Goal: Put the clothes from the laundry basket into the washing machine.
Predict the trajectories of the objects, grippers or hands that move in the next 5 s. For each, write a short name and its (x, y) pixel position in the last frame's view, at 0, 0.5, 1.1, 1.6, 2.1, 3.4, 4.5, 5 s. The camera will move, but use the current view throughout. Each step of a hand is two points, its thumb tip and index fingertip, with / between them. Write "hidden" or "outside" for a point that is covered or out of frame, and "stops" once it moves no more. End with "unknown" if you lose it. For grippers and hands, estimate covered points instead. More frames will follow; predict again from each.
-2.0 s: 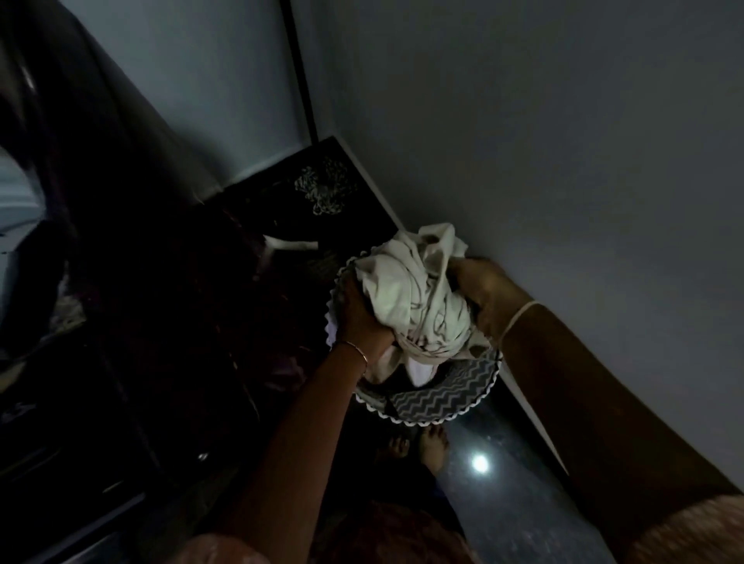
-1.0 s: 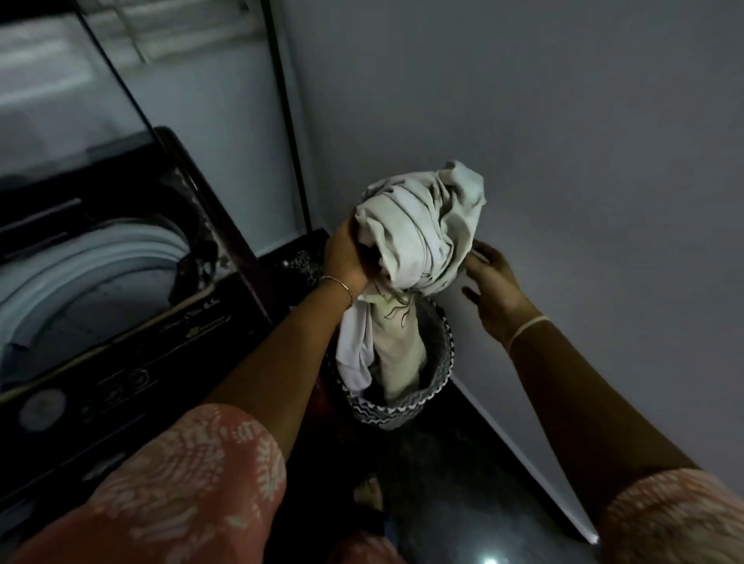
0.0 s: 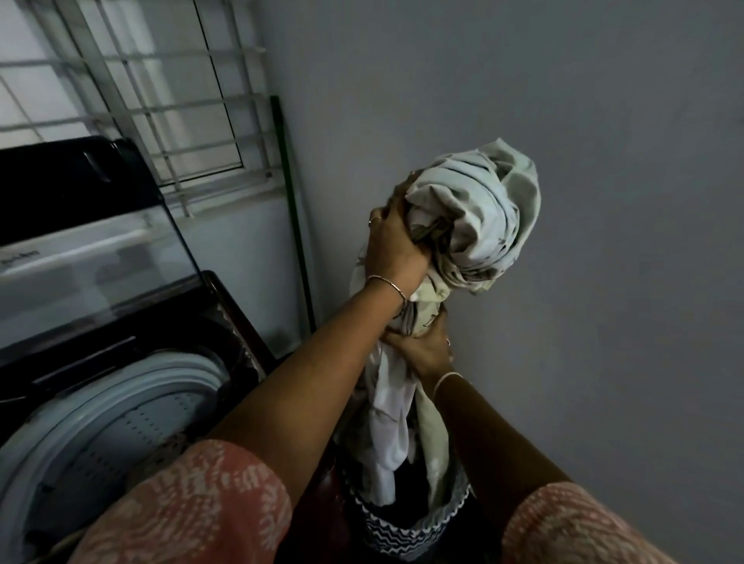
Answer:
bundle of white and pale green laundry: (459, 238) (453, 168) (352, 201) (315, 171) (350, 217) (356, 257) (369, 246) (378, 266)
left hand: (430, 223)/(413, 186) (410, 161)/(396, 143) (282, 172)/(263, 158) (245, 139)/(180, 105) (297, 217)/(240, 190) (345, 241)/(300, 246) (318, 259)/(333, 252) unknown
right hand: (372, 325)/(426, 299) (388, 295)/(413, 279) (414, 262)/(426, 244) (406, 249)/(404, 247) (408, 170)/(402, 157) (365, 259)/(401, 215) (424, 262)/(399, 261) unknown

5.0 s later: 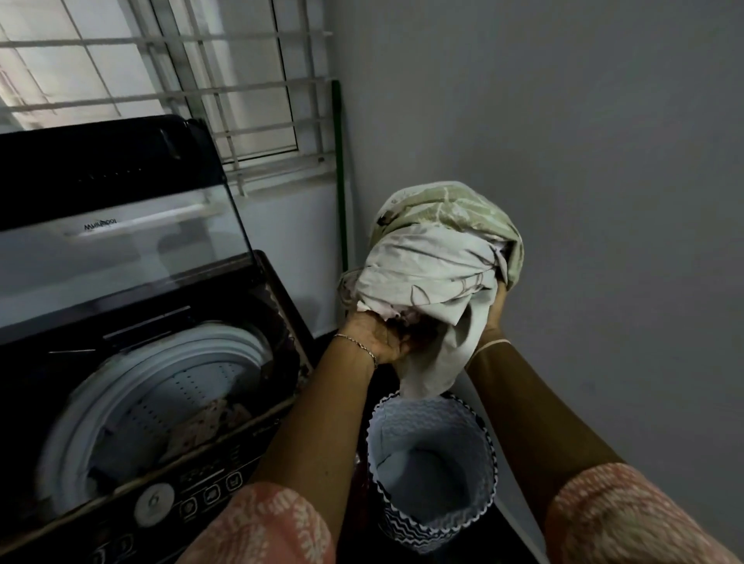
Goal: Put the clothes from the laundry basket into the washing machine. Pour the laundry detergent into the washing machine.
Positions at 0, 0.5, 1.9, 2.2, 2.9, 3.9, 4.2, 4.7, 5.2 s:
bundle of white and pale green laundry: (432, 268) (438, 289) hidden hidden (182, 409) (175, 415) (176, 409) stops

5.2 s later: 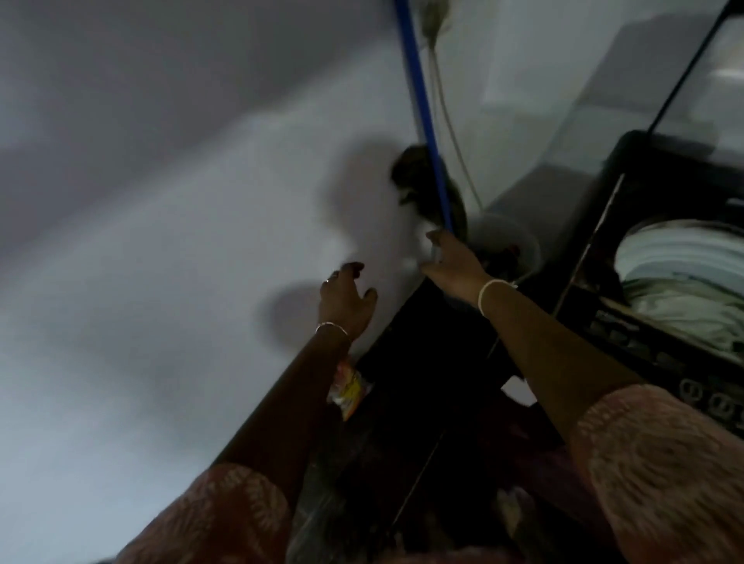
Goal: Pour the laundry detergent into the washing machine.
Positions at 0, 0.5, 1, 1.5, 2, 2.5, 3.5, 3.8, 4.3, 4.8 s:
colorful Ghadi detergent packet: (348, 388) (348, 388) (332, 384) (337, 384) (342, 382) (347, 392) (403, 409) (445, 390) (592, 304) (688, 185)
left hand: (372, 291)/(359, 266) (325, 367)/(316, 352) (314, 385)/(312, 373) (324, 381)/(320, 375) (328, 376)/(326, 375) (336, 388)/(339, 386) (379, 373)/(371, 361) (417, 335)/(413, 316) (620, 145)/(573, 75) (704, 111)/(682, 90)
right hand: (418, 266)/(427, 235) (353, 353)/(353, 338) (338, 379)/(332, 372) (333, 374)/(329, 363) (342, 373)/(336, 363) (355, 387)/(343, 359) (411, 357)/(397, 346) (462, 313)/(445, 300) (710, 123)/(673, 118) outside

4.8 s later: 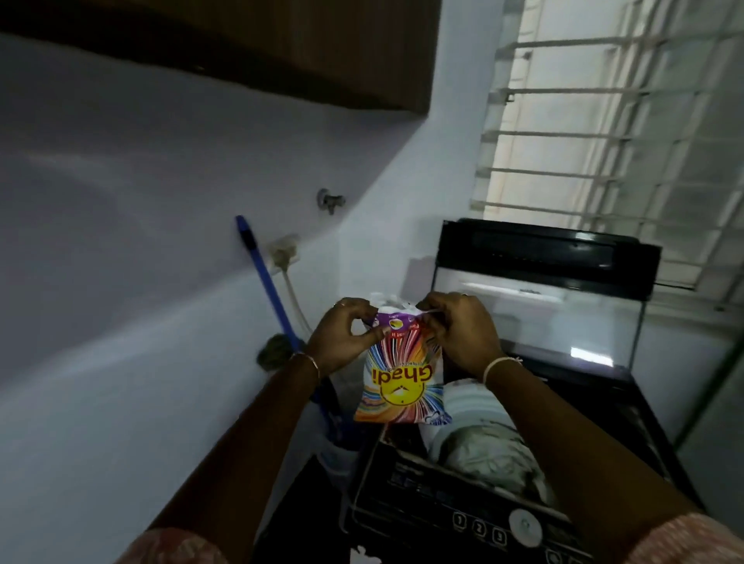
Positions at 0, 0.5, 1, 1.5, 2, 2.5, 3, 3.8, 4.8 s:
colorful Ghadi detergent packet: (401, 366) (467, 367) (519, 382) (552, 387) (542, 397) (541, 395) (541, 400) (534, 380) (566, 420)
left hand: (387, 331)/(380, 319) (457, 334)/(457, 314) (496, 337)/(492, 319) (531, 353)/(526, 342) (546, 364)/(540, 360) (515, 360)/(525, 355) (513, 393)/(532, 413) (511, 380)/(536, 395) (536, 406)/(526, 419)
right hand: (426, 317)/(420, 312) (487, 318)/(483, 313) (543, 340)/(539, 337) (580, 339)/(575, 334) (568, 358)/(558, 342) (558, 359)/(545, 354) (557, 344)/(544, 336) (570, 342)/(551, 338) (627, 436)/(631, 427)

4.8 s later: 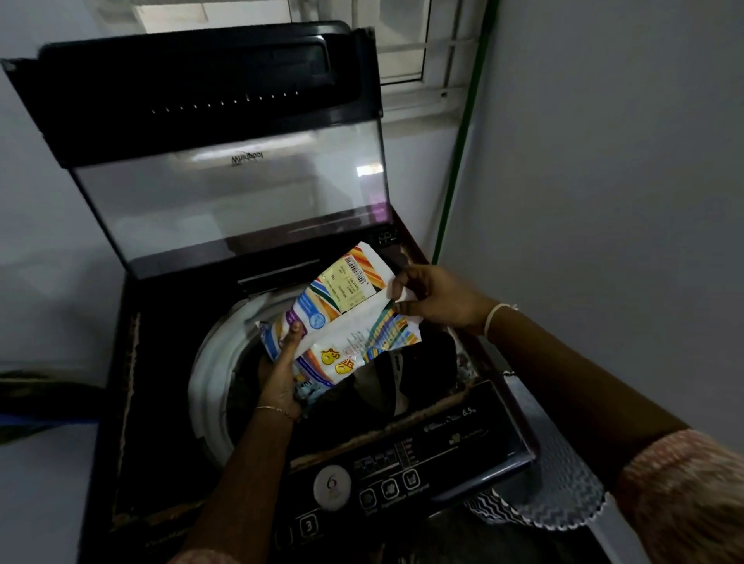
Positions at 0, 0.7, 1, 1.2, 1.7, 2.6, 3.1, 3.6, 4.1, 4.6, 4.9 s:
colorful Ghadi detergent packet: (342, 320) (359, 330) (357, 329) (357, 330) (357, 320) (360, 314) (362, 314) (359, 316) (359, 303) (363, 305) (360, 299)
left hand: (305, 324)/(310, 325) (324, 330)/(303, 327) (324, 330)/(297, 322) (326, 327)/(296, 317) (329, 313)/(297, 300) (338, 303)/(299, 288) (344, 303)/(303, 290) (339, 308)/(303, 292) (343, 295)/(302, 280) (343, 298)/(303, 285) (342, 290)/(302, 280)
right hand: (399, 309)/(399, 299) (422, 334)/(430, 318) (424, 333)/(432, 317) (425, 334)/(435, 320) (428, 333)/(438, 322) (434, 328)/(439, 316) (434, 332)/(437, 317) (436, 336)/(439, 320) (437, 321)/(443, 309) (440, 326)/(444, 314) (441, 317)/(446, 305)

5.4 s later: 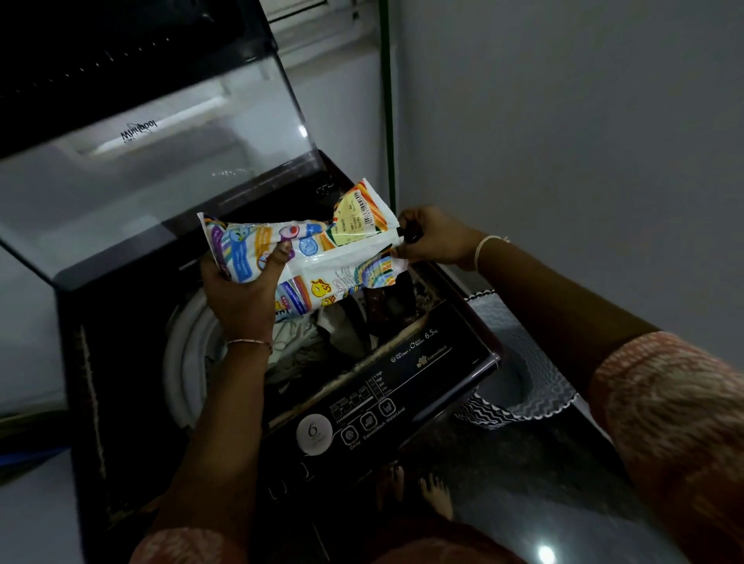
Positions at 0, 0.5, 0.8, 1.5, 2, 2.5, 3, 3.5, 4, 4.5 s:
colorful Ghadi detergent packet: (307, 252) (303, 242) (303, 244) (301, 247) (303, 248) (304, 247) (294, 247) (272, 276) (138, 359) outside
left hand: (283, 244)/(242, 245) (281, 232)/(235, 230) (282, 235)/(236, 231) (278, 239)/(232, 237) (282, 237)/(235, 233) (282, 234)/(238, 232) (258, 241)/(232, 245) (236, 285)/(256, 278) (118, 382)/(142, 349) outside
right hand: (395, 255)/(398, 241) (392, 246)/(395, 233) (393, 250)/(397, 236) (387, 250)/(390, 236) (389, 253)/(390, 238) (393, 254)/(392, 237) (373, 230)/(375, 220) (304, 211)/(308, 204) (26, 297)/(20, 289) outside

